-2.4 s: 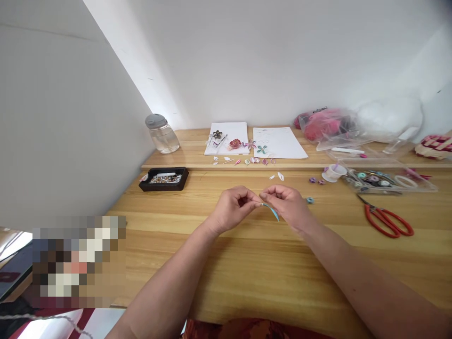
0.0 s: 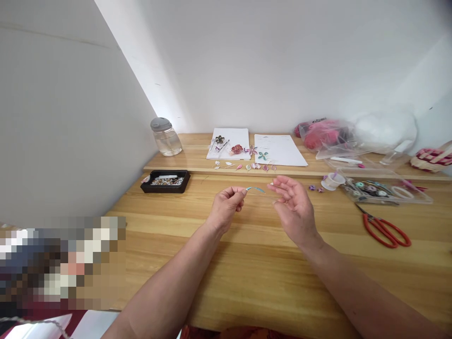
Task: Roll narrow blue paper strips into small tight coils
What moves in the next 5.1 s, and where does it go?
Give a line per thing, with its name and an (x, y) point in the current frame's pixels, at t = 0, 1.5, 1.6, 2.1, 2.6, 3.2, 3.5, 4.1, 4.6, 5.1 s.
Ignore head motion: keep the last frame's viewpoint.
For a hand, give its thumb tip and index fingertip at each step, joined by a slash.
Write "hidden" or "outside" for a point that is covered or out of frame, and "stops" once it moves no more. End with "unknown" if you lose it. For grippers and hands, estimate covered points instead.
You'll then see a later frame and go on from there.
narrow blue paper strip: (256, 188) (269, 202) (269, 201) (268, 202) (268, 203) (269, 202) (266, 200) (256, 202) (262, 200) (255, 198)
left hand: (248, 189)/(245, 196) (260, 201)/(260, 204) (258, 200)/(259, 203) (259, 203)/(258, 204) (260, 203)/(257, 207) (260, 202)/(258, 203) (258, 200)/(254, 204) (250, 200)/(249, 204) (254, 196)/(250, 200) (250, 197)/(246, 200)
right hand: (274, 201)/(279, 180) (263, 198)/(265, 204) (262, 199)/(266, 204) (262, 200)/(264, 206) (261, 200)/(263, 206) (261, 200)/(264, 204) (260, 200)/(261, 202) (255, 208)/(259, 212) (259, 201)/(264, 207) (259, 205)/(262, 211)

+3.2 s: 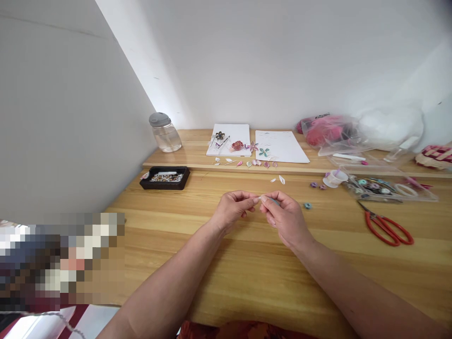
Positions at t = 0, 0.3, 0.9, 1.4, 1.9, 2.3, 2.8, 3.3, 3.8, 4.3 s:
narrow blue paper strip: (270, 199) (267, 197) (257, 199) (263, 197) (256, 195) (271, 210) (254, 193) (270, 208) (254, 190) (271, 214)
left hand: (261, 199)/(258, 200) (259, 196)/(255, 201) (251, 197)/(249, 201) (255, 193)/(251, 197) (250, 194)/(246, 197) (261, 205)/(257, 208) (247, 192)/(244, 194) (260, 202)/(255, 206) (248, 187)/(243, 193) (262, 209)/(257, 211)
right hand: (262, 197)/(265, 201) (260, 197)/(261, 199) (255, 205)/(260, 209) (260, 198)/(264, 204) (260, 202)/(263, 208) (263, 196)/(264, 200) (255, 205)/(259, 210) (261, 196)/(264, 201) (255, 204)/(259, 209) (262, 197)/(263, 200)

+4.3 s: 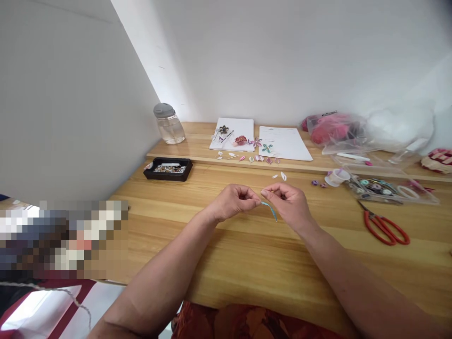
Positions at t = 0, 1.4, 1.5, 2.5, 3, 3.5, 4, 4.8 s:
narrow blue paper strip: (271, 208) (264, 189) (261, 186) (270, 206) (259, 184) (265, 203) (270, 203) (260, 198)
left hand: (263, 202)/(258, 205) (256, 186)/(250, 191) (253, 183)/(247, 188) (262, 201)/(257, 204) (252, 183)/(247, 187) (257, 198)/(254, 200) (262, 198)/(256, 201) (258, 198)/(254, 200)
right hand: (263, 191)/(264, 194) (258, 195)/(261, 199) (257, 196)/(261, 201) (262, 192)/(263, 194) (254, 198)/(258, 205) (263, 195)/(263, 198) (261, 193)/(263, 196) (263, 196)/(263, 198)

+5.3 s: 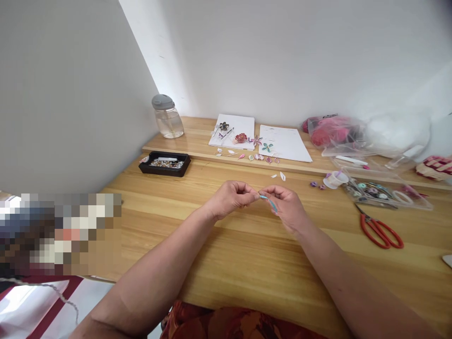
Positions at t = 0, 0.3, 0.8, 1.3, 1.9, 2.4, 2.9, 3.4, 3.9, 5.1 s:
narrow blue paper strip: (269, 201) (260, 184) (258, 193) (268, 206) (271, 208) (260, 183) (258, 189) (269, 206) stops
left hand: (262, 196)/(255, 199) (253, 181)/(247, 187) (255, 191)/(250, 194) (261, 201)/(255, 204) (263, 203)/(257, 205) (254, 181)/(247, 186) (256, 186)/(248, 192) (262, 201)/(255, 203) stops
right hand: (260, 193)/(262, 195) (253, 198)/(256, 204) (262, 196)/(262, 198) (265, 192)/(265, 193) (264, 191)/(263, 193) (255, 196)/(259, 203) (264, 195)/(264, 197) (265, 193)/(263, 194) (261, 194)/(260, 195) (264, 191)/(264, 193)

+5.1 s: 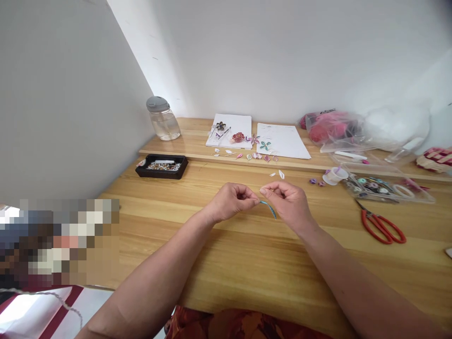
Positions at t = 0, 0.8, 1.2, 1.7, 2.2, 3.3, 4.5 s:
narrow blue paper strip: (269, 205) (264, 186) (255, 182) (270, 206) (263, 187) (255, 184) (261, 185)
left hand: (260, 201)/(256, 203) (255, 184)/(249, 189) (249, 182)/(244, 186) (261, 202)/(256, 204) (256, 185)/(250, 190) (250, 182)/(244, 187) (254, 183)/(247, 188)
right hand: (262, 190)/(263, 193) (257, 194)/(260, 199) (252, 198)/(256, 204) (263, 193)/(263, 194) (258, 194)/(261, 198) (257, 199)/(257, 201) (255, 196)/(259, 199)

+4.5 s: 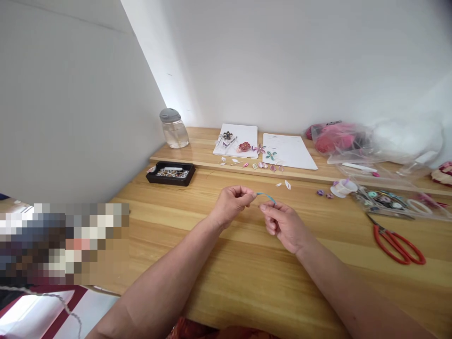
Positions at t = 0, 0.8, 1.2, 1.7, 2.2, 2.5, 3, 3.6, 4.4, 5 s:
narrow blue paper strip: (267, 196) (266, 205) (275, 208) (264, 195) (263, 205) (269, 209) (268, 207) (267, 210) (269, 197) (264, 193)
left hand: (260, 193)/(253, 198) (264, 204)/(258, 206) (266, 205)/(261, 208) (256, 193)/(252, 197) (263, 206)/(259, 207) (269, 208)/(265, 211) (270, 208)/(264, 210) (267, 208)/(263, 210) (261, 195)/(254, 199) (257, 192)/(251, 197)
right hand: (261, 206)/(265, 210) (271, 204)/(268, 204) (268, 201)/(269, 202) (260, 206)/(264, 211) (265, 205)/(264, 206) (269, 201)/(267, 203) (270, 201)/(269, 202) (267, 202)/(267, 203) (259, 208)/(261, 211) (260, 206)/(262, 212)

